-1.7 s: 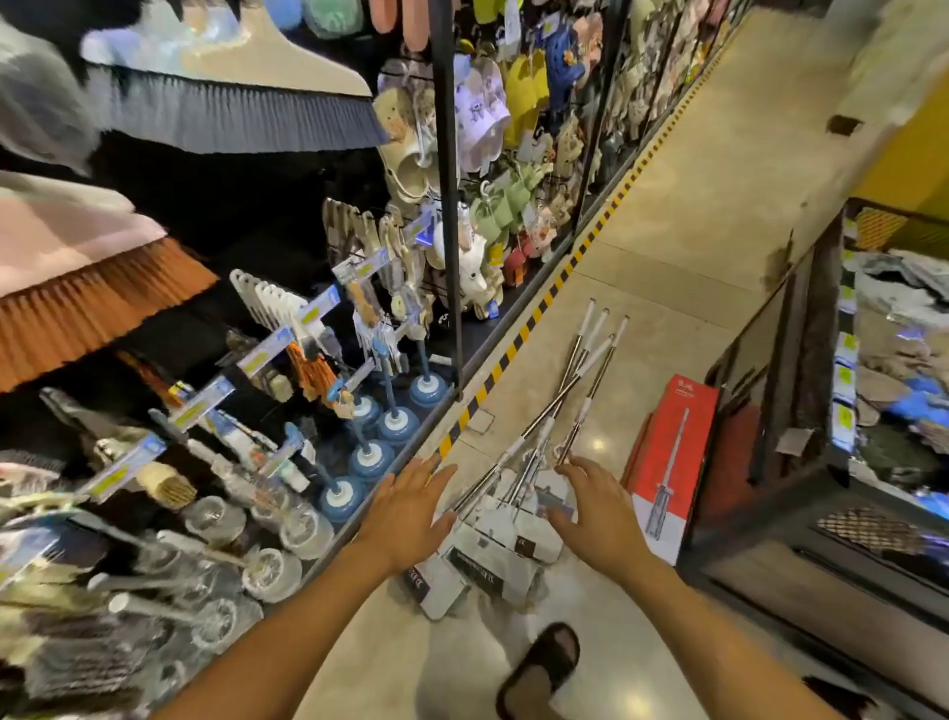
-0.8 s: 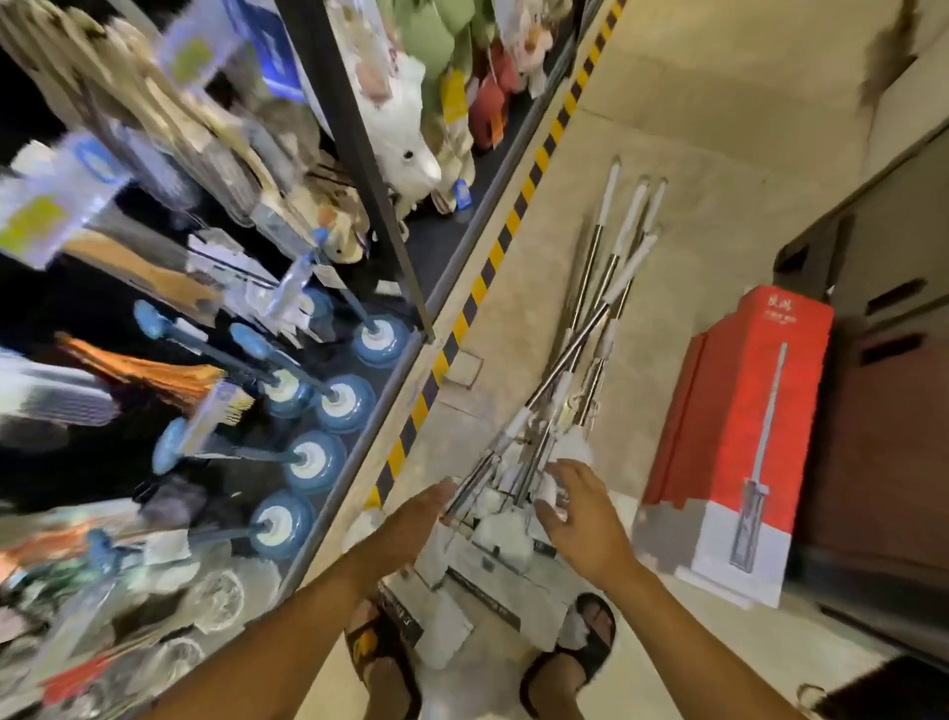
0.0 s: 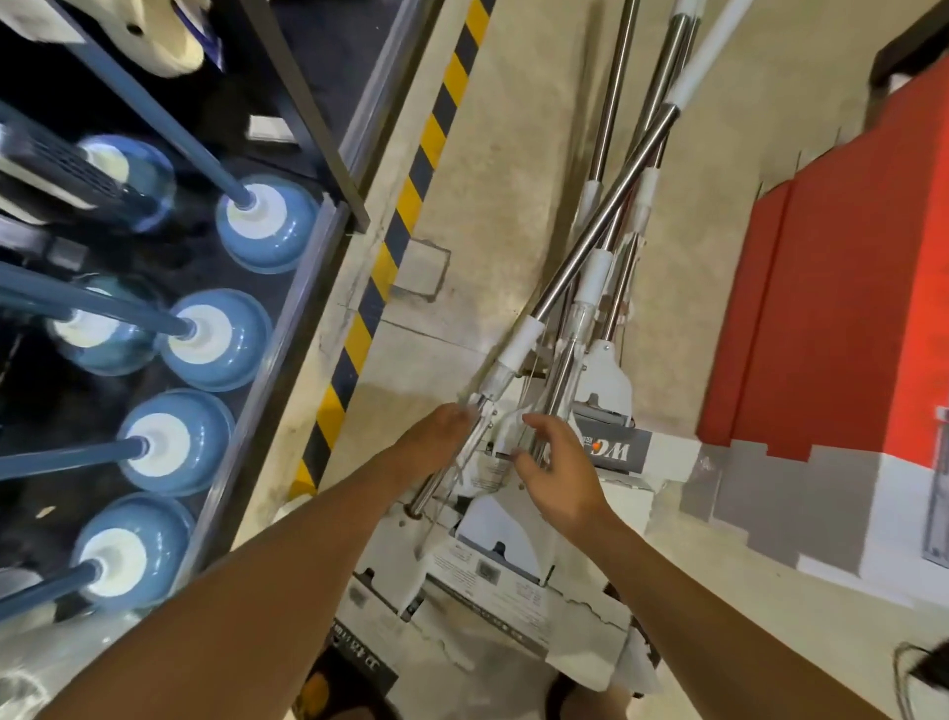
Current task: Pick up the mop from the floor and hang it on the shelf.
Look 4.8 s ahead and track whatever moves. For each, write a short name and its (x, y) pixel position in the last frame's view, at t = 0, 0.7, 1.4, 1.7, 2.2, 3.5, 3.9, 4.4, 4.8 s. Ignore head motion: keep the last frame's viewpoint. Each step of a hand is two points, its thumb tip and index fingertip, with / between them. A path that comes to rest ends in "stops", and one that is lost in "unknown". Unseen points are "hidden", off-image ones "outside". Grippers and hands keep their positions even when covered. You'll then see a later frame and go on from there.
flat mop with steel pole and white grip: (522, 341) (525, 373) (466, 379) (415, 385) hidden hidden hidden hidden hidden
left hand: (477, 397)/(473, 408) (445, 399)/(465, 439) (386, 390)/(434, 428) (332, 137)/(443, 216) unknown
right hand: (521, 450)/(526, 420) (529, 389)/(523, 386) (593, 276)/(509, 300) (548, 288)/(454, 305) (608, 117)/(479, 200) unknown

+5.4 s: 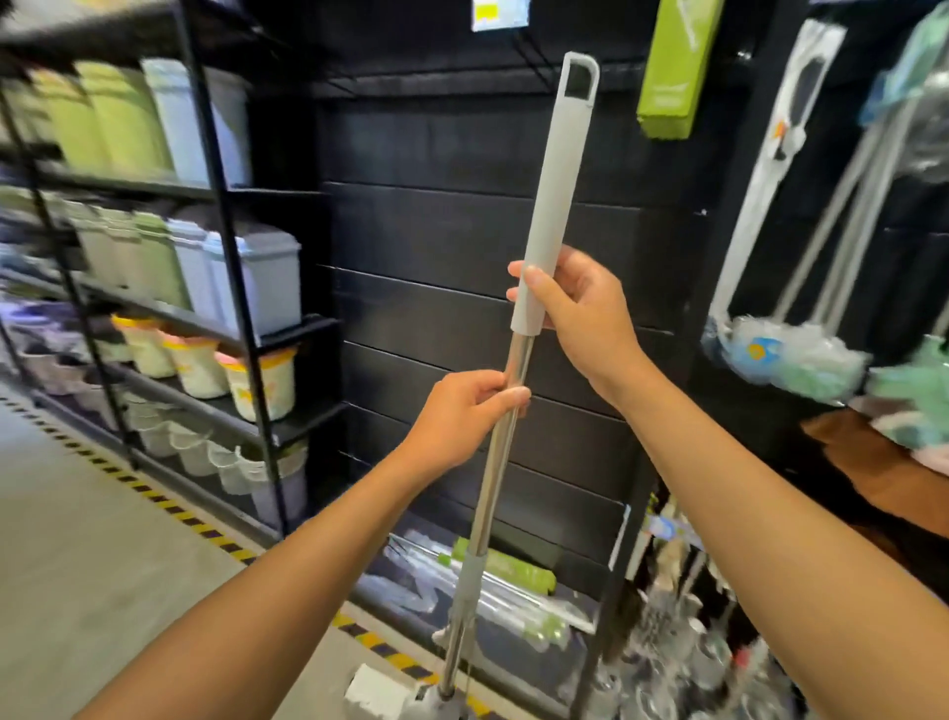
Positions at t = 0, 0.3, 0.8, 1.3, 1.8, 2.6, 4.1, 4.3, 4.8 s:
flat mop with steel pole and white grip: (483, 520) (440, 430) (452, 371) (488, 320) (502, 299) (519, 305) (528, 306) (527, 307) (523, 299)
left hand: (516, 384)/(520, 402) (462, 308)/(466, 327) (462, 255)/(469, 264) (487, 224)/(494, 232) (498, 203)/(505, 209) (513, 210)/(520, 217) (525, 219)/(529, 220) (520, 231)/(523, 215) (518, 317)/(519, 287)
right hand: (519, 261)/(525, 239) (460, 203)/(466, 188) (455, 173)/(457, 159) (481, 152)/(489, 140) (491, 130)/(494, 121) (512, 146)/(516, 138) (528, 179)/(538, 166) (534, 207)/(545, 195) (556, 327)/(569, 313)

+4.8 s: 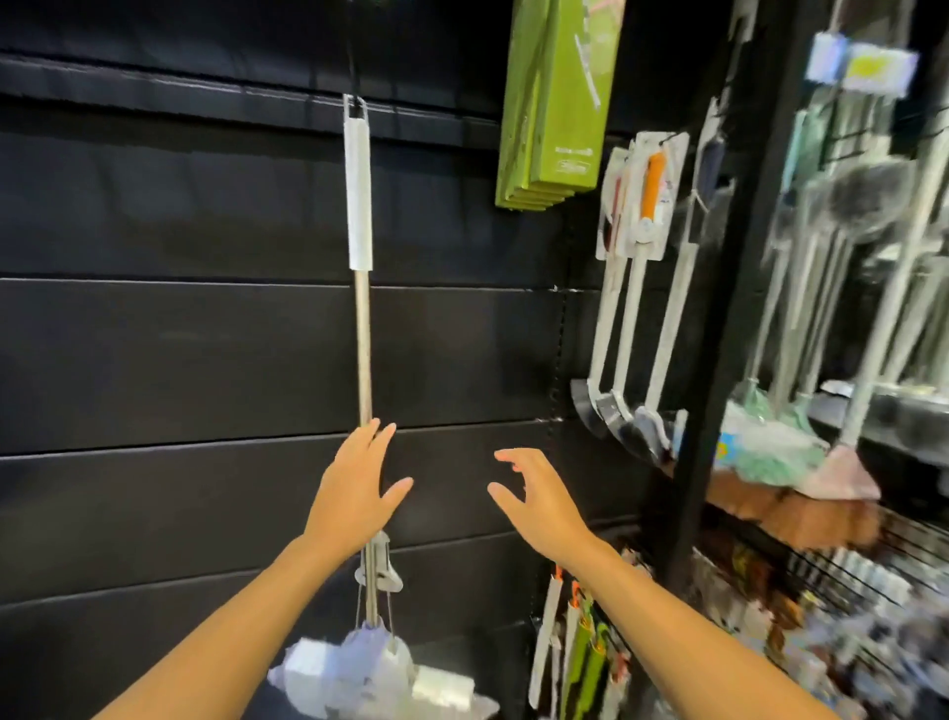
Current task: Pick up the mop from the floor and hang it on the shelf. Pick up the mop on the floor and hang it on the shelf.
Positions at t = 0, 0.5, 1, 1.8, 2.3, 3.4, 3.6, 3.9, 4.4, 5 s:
left hand: (416, 489)/(396, 434) outside/(659, 687) outside outside outside outside outside outside outside outside
right hand: (497, 493)/(501, 461) outside outside outside outside outside outside outside outside outside

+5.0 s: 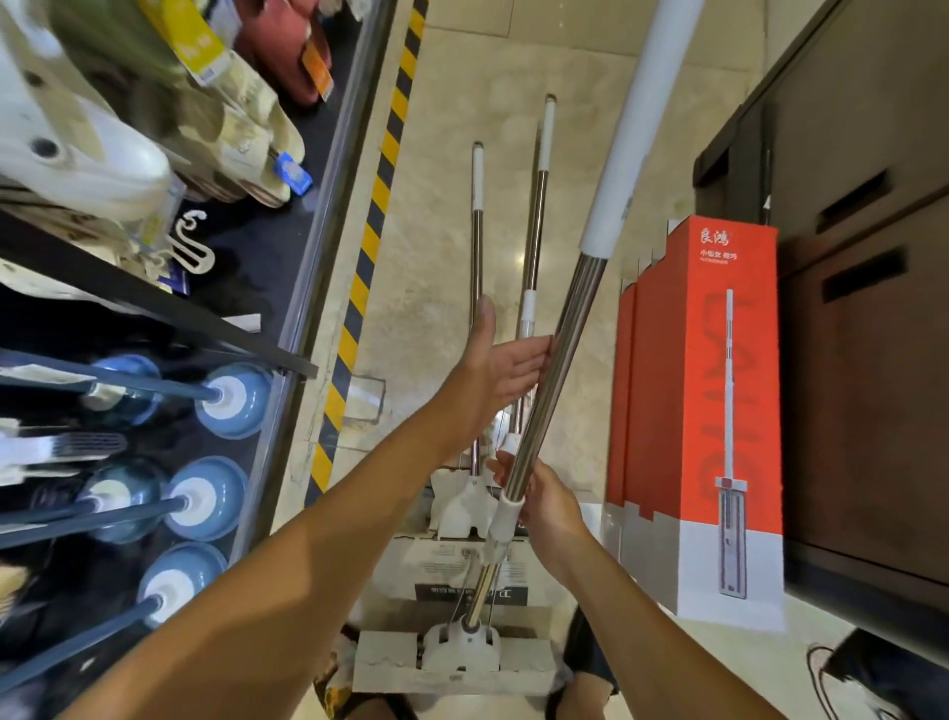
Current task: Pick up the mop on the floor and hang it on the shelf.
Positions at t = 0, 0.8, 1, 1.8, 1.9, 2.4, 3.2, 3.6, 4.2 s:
flat mop with steel pole and white grip: (515, 490) (568, 590) (611, 701) hidden hidden hidden hidden hidden hidden
left hand: (475, 305)/(544, 346) (607, 488)/(601, 500) (632, 553)/(611, 579) unknown
right hand: (522, 456)/(491, 465) (765, 144)/(708, 153) (872, 228)/(851, 214) unknown

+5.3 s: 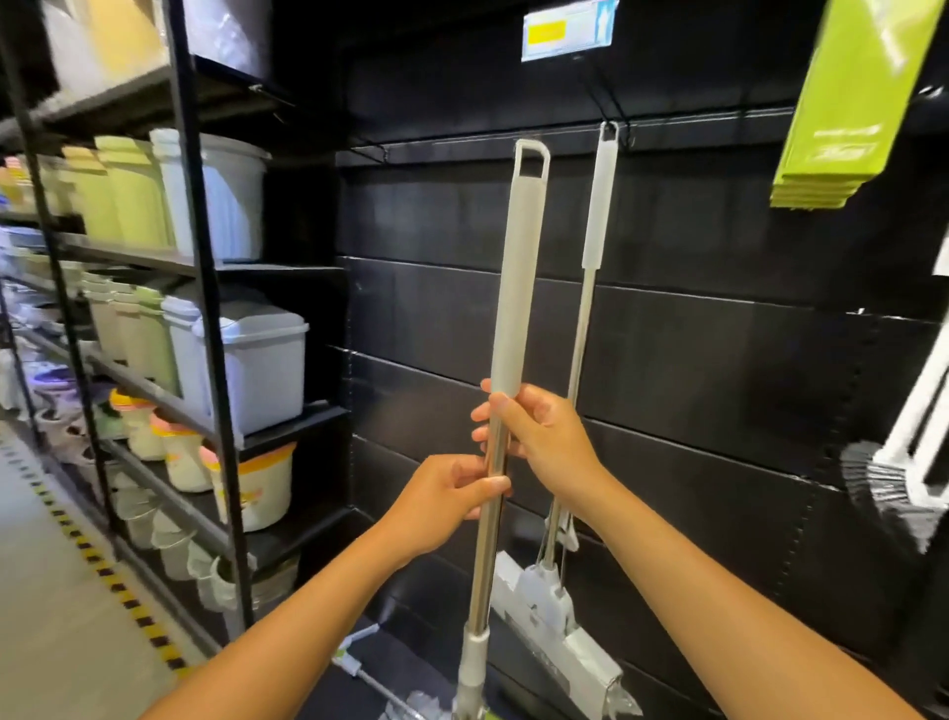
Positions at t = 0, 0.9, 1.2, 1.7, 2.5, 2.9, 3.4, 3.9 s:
flat mop with steel pole and white grip: (482, 586) (489, 415) (502, 408) (524, 407) (541, 395) stops
left hand: (499, 475)/(506, 487) (531, 335)/(540, 345) (545, 319)/(555, 328) (559, 326)/(569, 335) (574, 323)/(583, 330) (574, 326)/(583, 331) (574, 325)/(584, 331) (540, 364)/(549, 347)
right hand: (499, 395)/(486, 391) (526, 262)/(521, 271) (538, 246)/(534, 255) (558, 261)/(554, 271) (575, 267)/(572, 274) (575, 267)/(575, 272) (577, 268)/(577, 275) (578, 319)/(575, 319)

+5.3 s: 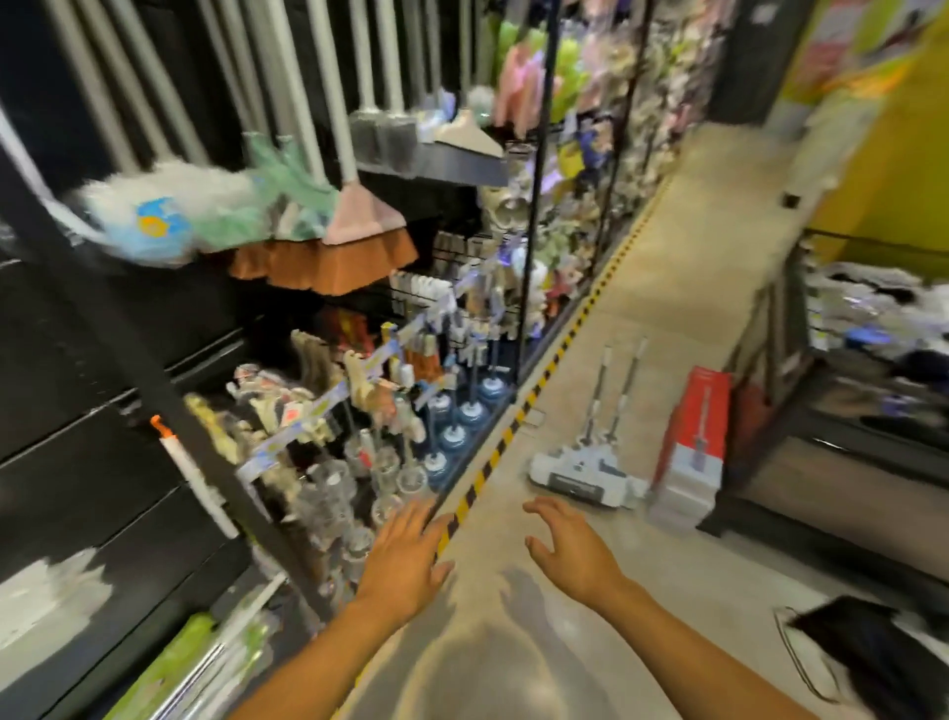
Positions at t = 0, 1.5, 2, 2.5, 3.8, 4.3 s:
flat mop with steel pole and white grip: (593, 408) (593, 408) (593, 408) (595, 406) (600, 389) (595, 379)
left hand: (461, 558)/(456, 510) (606, 334)/(602, 326) (590, 391)/(585, 388) (595, 431)/(591, 433) (585, 352)/(596, 369) (590, 334)/(604, 351)
right hand: (536, 536)/(533, 504) (645, 340)/(644, 334) (614, 389)/(616, 384) (608, 403)/(614, 400) (611, 374)/(599, 383) (622, 364)/(610, 370)

